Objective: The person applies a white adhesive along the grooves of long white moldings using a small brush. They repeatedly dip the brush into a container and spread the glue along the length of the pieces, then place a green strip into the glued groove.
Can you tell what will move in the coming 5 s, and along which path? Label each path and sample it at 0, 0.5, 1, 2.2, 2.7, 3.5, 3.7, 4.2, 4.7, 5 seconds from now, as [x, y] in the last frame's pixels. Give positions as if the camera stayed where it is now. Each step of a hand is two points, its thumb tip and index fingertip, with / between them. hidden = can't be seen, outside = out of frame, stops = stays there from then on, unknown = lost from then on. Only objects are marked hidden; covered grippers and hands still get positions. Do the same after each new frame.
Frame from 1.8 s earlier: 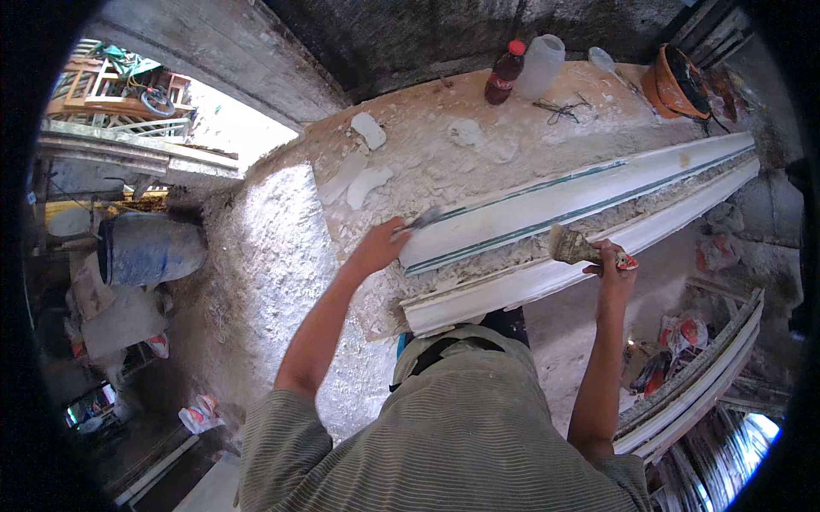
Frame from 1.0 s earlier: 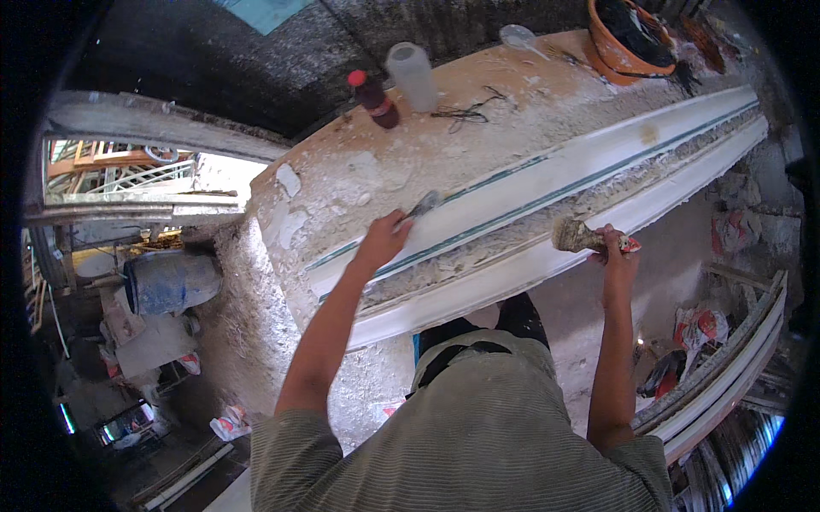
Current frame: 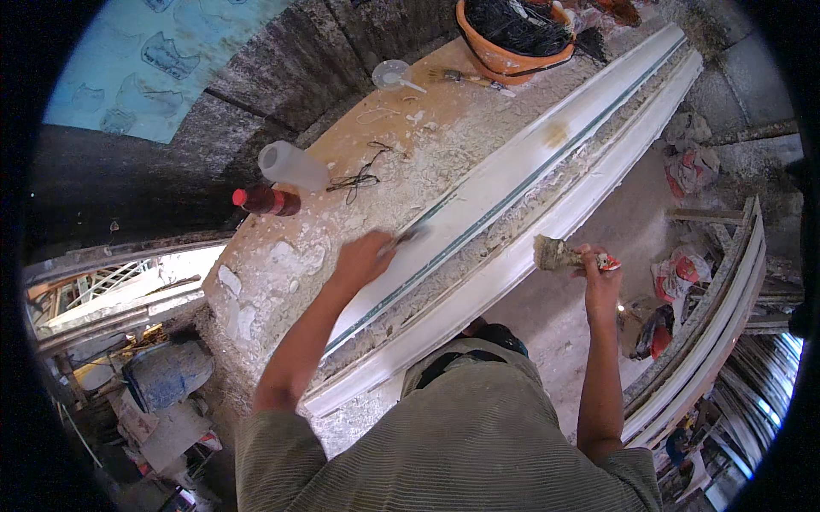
metal putty knife: [407, 237] [518, 151] [438, 218] [578, 105] [333, 279] [495, 153] [460, 181] [557, 104] [564, 96] [616, 64]
paintbrush with red handle: [568, 257] [564, 243] [597, 199] [619, 132] [620, 132] [621, 133] [639, 137] [664, 116] [690, 114] [681, 109]
left hand: [392, 250]/[392, 239] [499, 167]/[499, 165] [429, 233]/[431, 225] [565, 127]/[557, 122] [353, 300]/[345, 293] [486, 172]/[474, 167] [462, 199]/[449, 194] [551, 119]/[541, 112] [566, 107]/[556, 99] [613, 75]/[603, 70]
right hand: [589, 249]/[582, 252] [579, 234]/[577, 239] [611, 188]/[607, 194] [636, 131]/[630, 132] [406, 262]/[402, 262] [632, 139]/[632, 134] [645, 143]/[645, 138] [671, 122]/[670, 119] [697, 117]/[696, 116] [689, 114]/[687, 111]

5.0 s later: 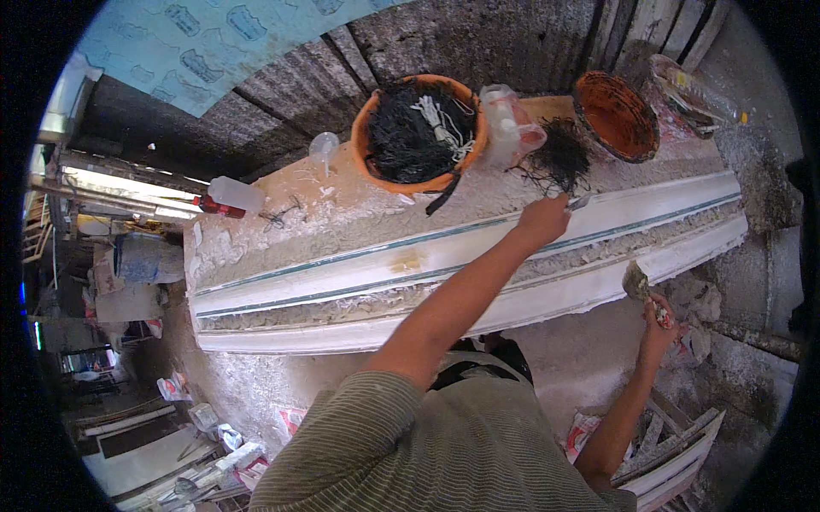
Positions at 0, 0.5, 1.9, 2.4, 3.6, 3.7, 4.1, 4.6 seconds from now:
metal putty knife: [577, 204] [353, 256] [537, 211] [502, 222] [683, 180] [669, 183] [722, 173] [708, 180]
paintbrush with red handle: [643, 292] [599, 287] [708, 241] [706, 237] [751, 217] [753, 220] [767, 228] [761, 240]
left hand: [560, 216]/[555, 205] [347, 269]/[345, 260] [528, 224]/[525, 211] [501, 231]/[493, 221] [680, 189]/[673, 182] [673, 192]/[663, 184] [718, 179]/[713, 171] [705, 185]/[706, 179]
right hand: [649, 303]/[652, 298] [598, 300]/[603, 293] [711, 252]/[712, 249] [709, 251]/[710, 247] [753, 223]/[752, 220] [754, 228]/[754, 225] [765, 231]/[766, 228] [762, 248]/[763, 247]

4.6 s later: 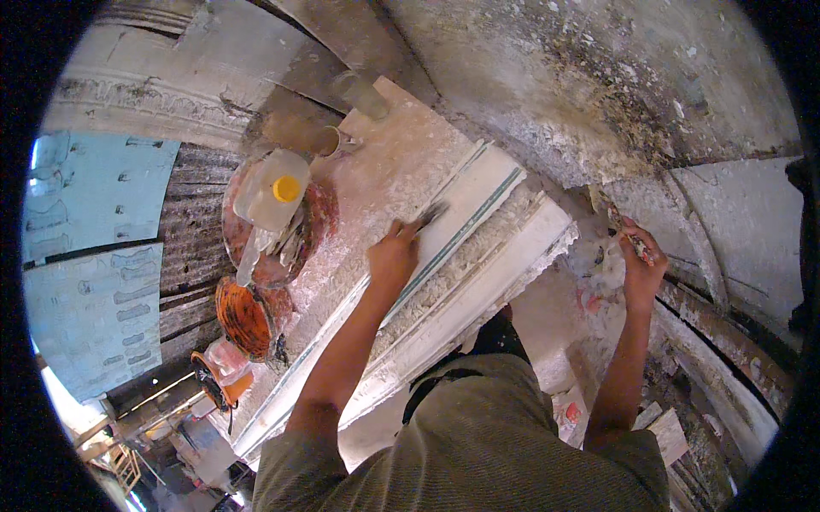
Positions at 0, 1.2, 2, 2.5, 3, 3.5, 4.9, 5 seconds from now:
metal putty knife: [429, 215] [295, 383] [310, 357] [340, 319] [375, 280] [380, 260] [353, 307] [344, 342]
paintbrush with red handle: [618, 221] [483, 219] [444, 357] [415, 354] [427, 347] [512, 299] [535, 140] [486, 160]
left hand: [418, 237]/[423, 217] [294, 395]/[291, 390] [306, 366]/[305, 360] [333, 330]/[332, 327] [365, 297]/[365, 291] [371, 280]/[364, 274] [360, 325]/[365, 326] [355, 357]/[359, 357]
right hand: [623, 239]/[625, 233] [526, 196]/[536, 189] [499, 324]/[509, 312] [471, 319]/[480, 309] [483, 311]/[489, 302] [549, 275]/[555, 269] [542, 141]/[540, 133] [507, 159]/[502, 150]

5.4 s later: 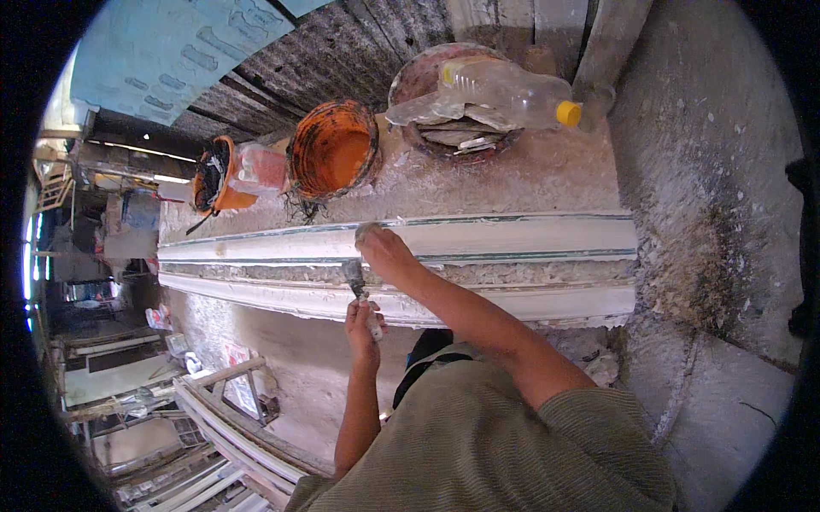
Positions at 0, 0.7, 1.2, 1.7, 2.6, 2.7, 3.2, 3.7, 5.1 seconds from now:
metal putty knife: [357, 284] [319, 269] [332, 289] [365, 251] [429, 252] [426, 250] [513, 248] [637, 266] [649, 268]
paintbrush with red handle: [366, 234] [379, 257] [562, 223] [539, 246] [517, 256] [498, 238] [423, 174] stops
left hand: [363, 304]/[366, 304] [328, 286]/[331, 283] [342, 306]/[344, 299] [353, 261]/[351, 263] [413, 263]/[413, 260] [409, 269]/[415, 261] [435, 266]/[433, 237] [428, 268]/[417, 224] [417, 267]/[409, 225]
right hand: [371, 252]/[367, 249] [392, 264]/[390, 255] [561, 224]/[567, 220] [547, 246]/[553, 242] [529, 253]/[534, 250] [508, 238]/[517, 228] [497, 270]/[515, 254] [642, 276]/[645, 276] [651, 269]/[650, 272]

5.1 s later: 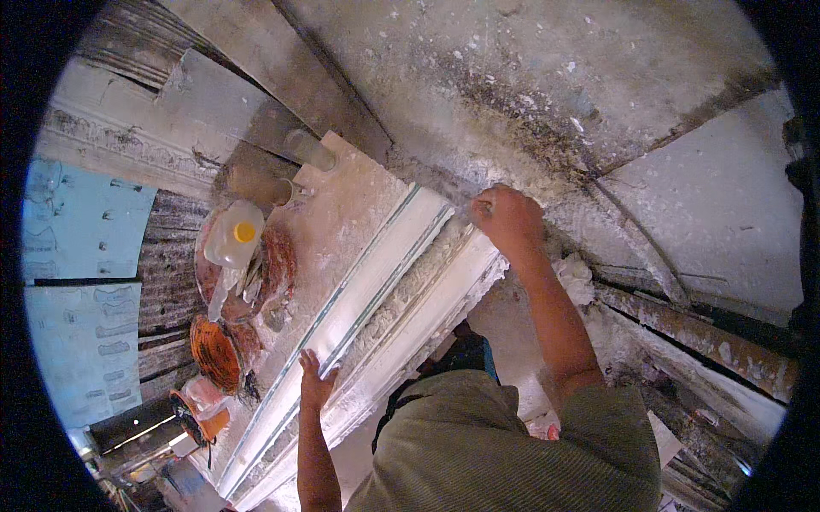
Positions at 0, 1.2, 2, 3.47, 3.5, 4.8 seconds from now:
metal putty knife: [471, 205] [456, 203] [455, 184] hidden hidden [338, 511]
paintbrush with red handle: [274, 315] [274, 315] [274, 315] [274, 315] [274, 315] [267, 448]
left hand: [337, 371]/[307, 350] [338, 368]/[309, 348] [340, 366]/[311, 346] [342, 352]/[326, 337] [336, 351]/[330, 337] [337, 511]/[335, 508]
right hand: [472, 205]/[478, 205] [463, 206]/[473, 209] [457, 188]/[464, 187] [378, 270]/[372, 257] [359, 306]/[354, 295] [259, 453]/[259, 449]

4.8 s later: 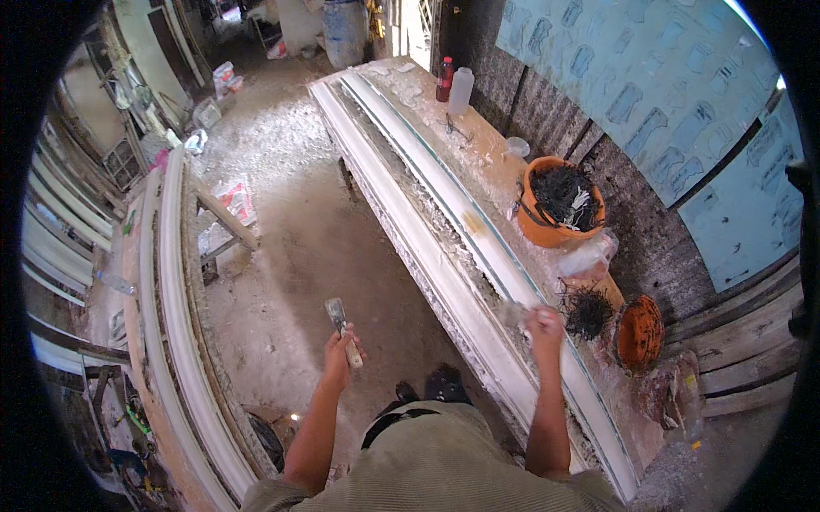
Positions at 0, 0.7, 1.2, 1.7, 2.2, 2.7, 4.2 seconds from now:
metal putty knife: [341, 325] [262, 245] [278, 168] [353, 114] [390, 107] [429, 99] [429, 99]
paintbrush with red handle: [520, 317] [434, 186] [403, 125] [429, 127] stops
long white plaster molding: [487, 243] [487, 243] [487, 243] [487, 243] [487, 243] [381, 106] [436, 177]
left hand: [350, 334]/[352, 327] [264, 247]/[269, 245] [273, 168]/[276, 169] [340, 105]/[345, 108] [359, 91]/[362, 88] [349, 92]/[347, 97] [376, 105]/[378, 119]
right hand: [531, 316]/[533, 314] [430, 170]/[438, 177] [404, 111]/[408, 116] [436, 119]/[437, 126] [375, 97]/[385, 99] [382, 104]/[391, 104] [387, 128]/[381, 127]

